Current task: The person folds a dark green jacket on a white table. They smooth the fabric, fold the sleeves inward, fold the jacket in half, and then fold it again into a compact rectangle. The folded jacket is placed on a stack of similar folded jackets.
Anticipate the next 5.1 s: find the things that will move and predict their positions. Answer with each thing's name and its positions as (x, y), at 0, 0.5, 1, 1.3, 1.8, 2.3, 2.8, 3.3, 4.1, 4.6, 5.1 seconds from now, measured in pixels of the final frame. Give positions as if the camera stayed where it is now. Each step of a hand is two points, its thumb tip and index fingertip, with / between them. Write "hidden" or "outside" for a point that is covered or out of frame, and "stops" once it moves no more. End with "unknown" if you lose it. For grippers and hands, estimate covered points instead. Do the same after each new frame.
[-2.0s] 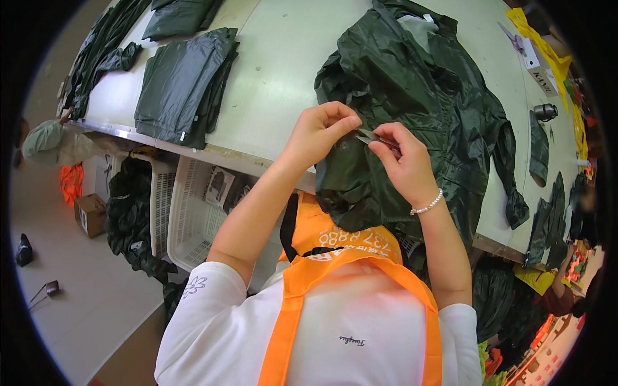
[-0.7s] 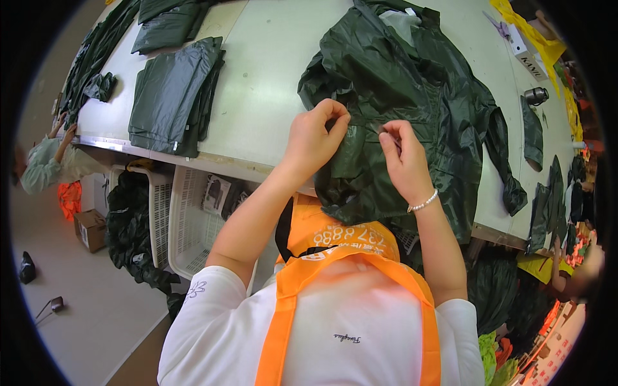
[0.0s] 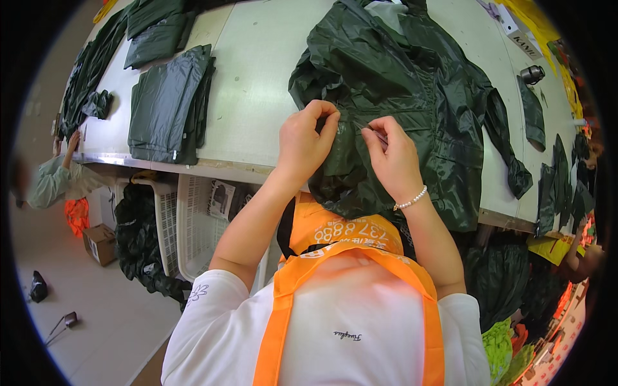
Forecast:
dark green jacket: (396, 106) (394, 109) (389, 104) (390, 104) (390, 103) (390, 102) (395, 113) (389, 115) (389, 123) stops
small thread snips: (375, 133) (368, 132) (351, 124) (352, 124) (352, 125) (370, 124) (378, 114) (319, 160) (392, 166) (366, 170) (360, 173)
left hand: (333, 115)/(329, 111) (330, 112)/(330, 112) (332, 109)/(330, 111) (334, 109)/(330, 113) (333, 110)/(330, 114) (325, 105)/(326, 110) (294, 207)/(283, 173) (288, 111)/(285, 108) (322, 159)/(305, 148) (331, 174)/(329, 172) (324, 174)/(320, 177)
right hand: (365, 132)/(374, 131) (360, 134)/(368, 129) (348, 131)/(355, 122) (348, 129)/(355, 123) (348, 130)/(355, 125) (349, 131)/(353, 121) (361, 108)/(366, 114) (309, 162)/(319, 157) (379, 167)/(385, 162) (368, 171)/(371, 170) (351, 173)/(362, 171)

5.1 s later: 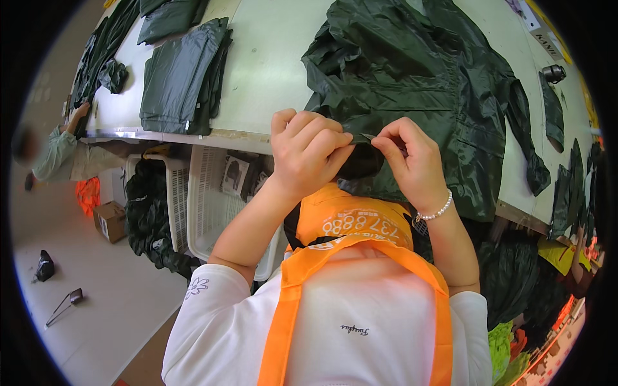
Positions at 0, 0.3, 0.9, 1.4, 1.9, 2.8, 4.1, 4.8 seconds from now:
dark green jacket: (415, 92) (427, 94) (431, 110) (435, 114) (415, 101) (411, 109) (416, 105) (417, 111)
small thread snips: (384, 141) (414, 132) hidden hidden hidden hidden hidden hidden
left hand: (346, 140)/(342, 141) (226, 117)/(224, 112) (414, 194)/(411, 208) (421, 171)/(416, 166) (227, 130)/(217, 118) (416, 160)/(414, 170) (421, 166)/(414, 173) (411, 170)/(401, 173)
right hand: (375, 140)/(387, 140) (420, 139)/(427, 128) (537, 176)/(540, 179) (534, 161)/(532, 157) (421, 158)/(434, 146) (423, 172)/(421, 179) (418, 179)/(418, 181) (419, 198)/(416, 198)

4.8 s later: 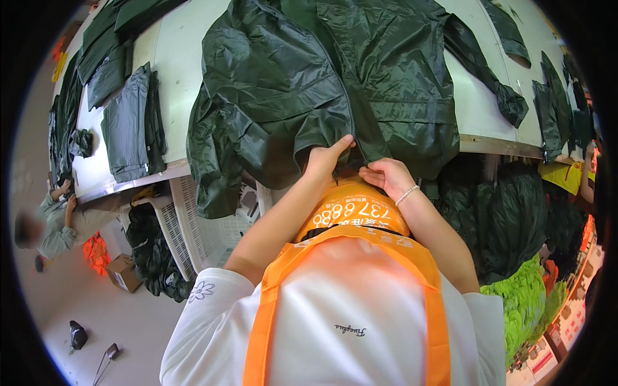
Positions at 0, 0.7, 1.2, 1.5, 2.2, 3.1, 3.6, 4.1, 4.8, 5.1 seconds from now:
dark green jacket: (338, 77) (337, 83) (329, 72) (332, 83) (332, 83) (300, 80) (333, 39) (331, 51) (314, 66) (323, 66)
left hand: (350, 138)/(345, 143) (348, 148)/(346, 148) (344, 166)/(342, 172) (357, 205)/(342, 211) (223, 141)/(213, 151) (208, 71)/(190, 62) (296, 8)/(286, 3) (325, 6)/(316, 15) outside/(330, 3) outside/(328, 3)
right hand: (372, 162)/(369, 163) (361, 156)/(363, 157) (355, 159)/(359, 158) (345, 78)/(341, 74) (353, 5)/outside (396, 30)/(394, 13) (350, 25)/(358, 4) (332, 5)/(337, 4) stops

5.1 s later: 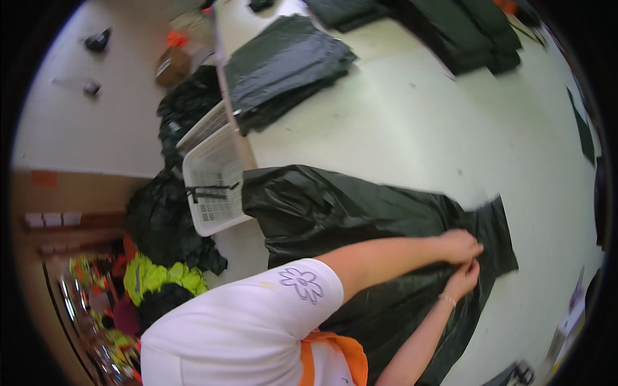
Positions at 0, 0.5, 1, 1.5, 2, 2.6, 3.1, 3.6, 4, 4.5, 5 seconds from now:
dark green jacket: (391, 265) (405, 287) (397, 285) (392, 291) (390, 285) (405, 282) (404, 280) (406, 272) (423, 273) (422, 283) (419, 303)
left hand: (474, 253)/(466, 255) (402, 290)/(389, 270) (375, 291)/(367, 287) (376, 302)/(378, 295) (339, 234)/(356, 207) (394, 293)/(387, 275) (401, 285)/(389, 285) (352, 276)/(365, 260) (381, 256)/(393, 242) (346, 299)/(343, 300) (352, 324)/(353, 316)
right hand: (467, 257)/(472, 257) (400, 294)/(404, 295) (379, 305)/(382, 304) (376, 301)/(378, 302) (388, 351)/(408, 358) (393, 309)/(400, 310) (392, 295)/(396, 293) (395, 289)/(395, 296) (417, 287)/(435, 292) (360, 337)/(356, 336) (351, 336)/(357, 335)

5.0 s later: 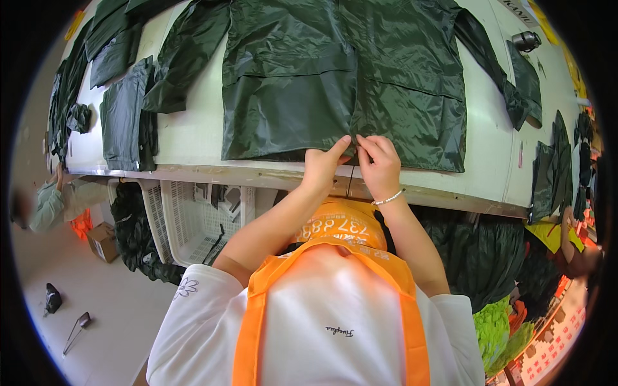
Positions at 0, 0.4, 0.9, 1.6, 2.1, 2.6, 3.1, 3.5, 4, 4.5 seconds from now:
dark green jacket: (348, 63) (352, 61) (347, 74) (347, 114) (421, 250) (494, 261) (333, 91) (327, 78) (310, 73) (296, 87)
left hand: (348, 139)/(344, 138) (346, 150)/(346, 150) (245, 186)/(220, 188) (449, 220)/(442, 197) (375, 376)/(402, 369) (296, 286)/(311, 273) (290, 156)/(264, 129) (196, 103)/(171, 96) (213, 84)/(192, 74) (171, 173)/(178, 175)
right hand: (362, 147)/(361, 138) (355, 163)/(352, 149) (464, 53)/(475, 45) (427, 137)/(420, 128) (459, 233)/(464, 224) (588, 211)/(598, 189) (396, 74)/(405, 52) (432, 84)/(447, 69) (416, 89)/(426, 71) (376, 123)/(385, 101)

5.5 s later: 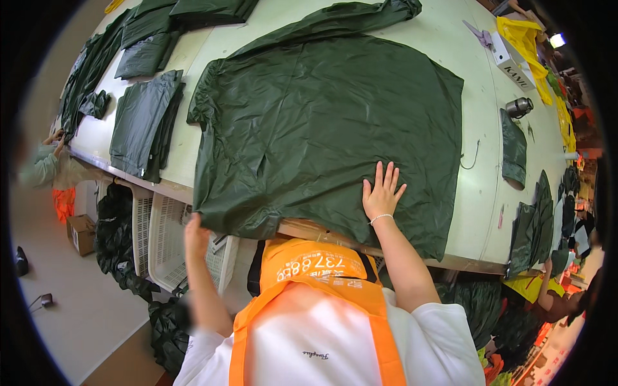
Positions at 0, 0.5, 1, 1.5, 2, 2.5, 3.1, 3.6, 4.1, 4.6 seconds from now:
dark green jacket: (333, 135) (327, 142) (328, 144) (328, 157) (335, 113) (338, 130) (322, 135) (323, 128) (349, 120) (339, 115)
left hand: (189, 211)/(200, 209) (208, 214)/(218, 211) (200, 215)/(209, 218) (172, 217)/(186, 218) (204, 121)/(203, 116) (202, 155)/(196, 152) (208, 150)/(204, 146) (202, 156)/(205, 147) (322, 129)/(322, 104) (276, 145)/(277, 115)

